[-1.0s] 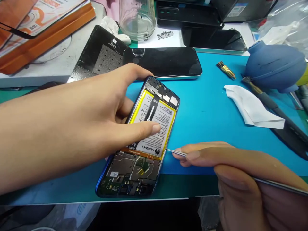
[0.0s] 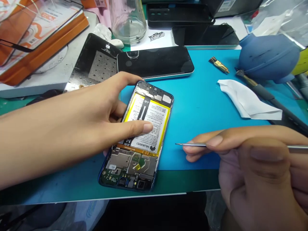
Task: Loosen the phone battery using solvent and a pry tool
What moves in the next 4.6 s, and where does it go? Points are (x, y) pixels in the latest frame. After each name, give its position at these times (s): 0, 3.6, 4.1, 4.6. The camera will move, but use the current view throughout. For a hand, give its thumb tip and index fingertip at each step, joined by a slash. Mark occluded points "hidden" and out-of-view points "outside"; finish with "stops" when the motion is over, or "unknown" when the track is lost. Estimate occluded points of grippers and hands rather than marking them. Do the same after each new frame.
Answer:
opened Huawei phone with exposed battery: (138, 137) (143, 122) (138, 120) (136, 120)
metal tweezers: (245, 148) (252, 98) stops
yellow solvent squeeze bottle: (301, 65) outside (298, 130) hidden
left hand: (149, 123)/(145, 86) (140, 161)/(114, 107) (141, 168)/(110, 109) (141, 167)/(112, 107)
right hand: (229, 157)/(204, 150) outside (261, 158)/outside unknown

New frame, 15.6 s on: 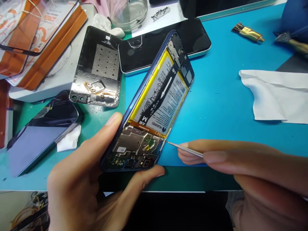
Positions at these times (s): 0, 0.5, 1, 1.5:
left hand: (153, 163)/(114, 119) (158, 165)/(108, 116) (150, 155)/(107, 113) (149, 153)/(107, 118)

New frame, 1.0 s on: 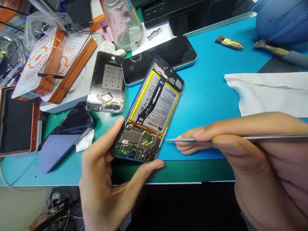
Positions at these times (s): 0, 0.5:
right hand: (212, 133)/(190, 135) (221, 125)/(192, 141)

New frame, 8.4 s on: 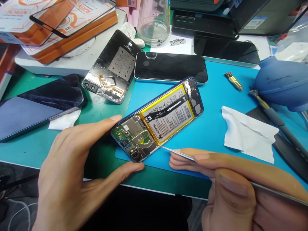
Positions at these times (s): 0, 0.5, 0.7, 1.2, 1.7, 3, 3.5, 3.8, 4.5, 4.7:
metal tweezers: hidden (242, 183) (242, 185) (249, 179) (251, 175) (227, 198) (228, 192) (228, 189) (230, 183) (229, 184)
left hand: (131, 154)/(117, 116) (131, 155)/(117, 115) (130, 154)/(117, 116) (128, 154)/(114, 116) (162, 178)/(161, 133) (139, 157)/(127, 114) (133, 151)/(119, 112) (135, 154)/(119, 111) (137, 157)/(128, 119) (129, 152)/(115, 111)

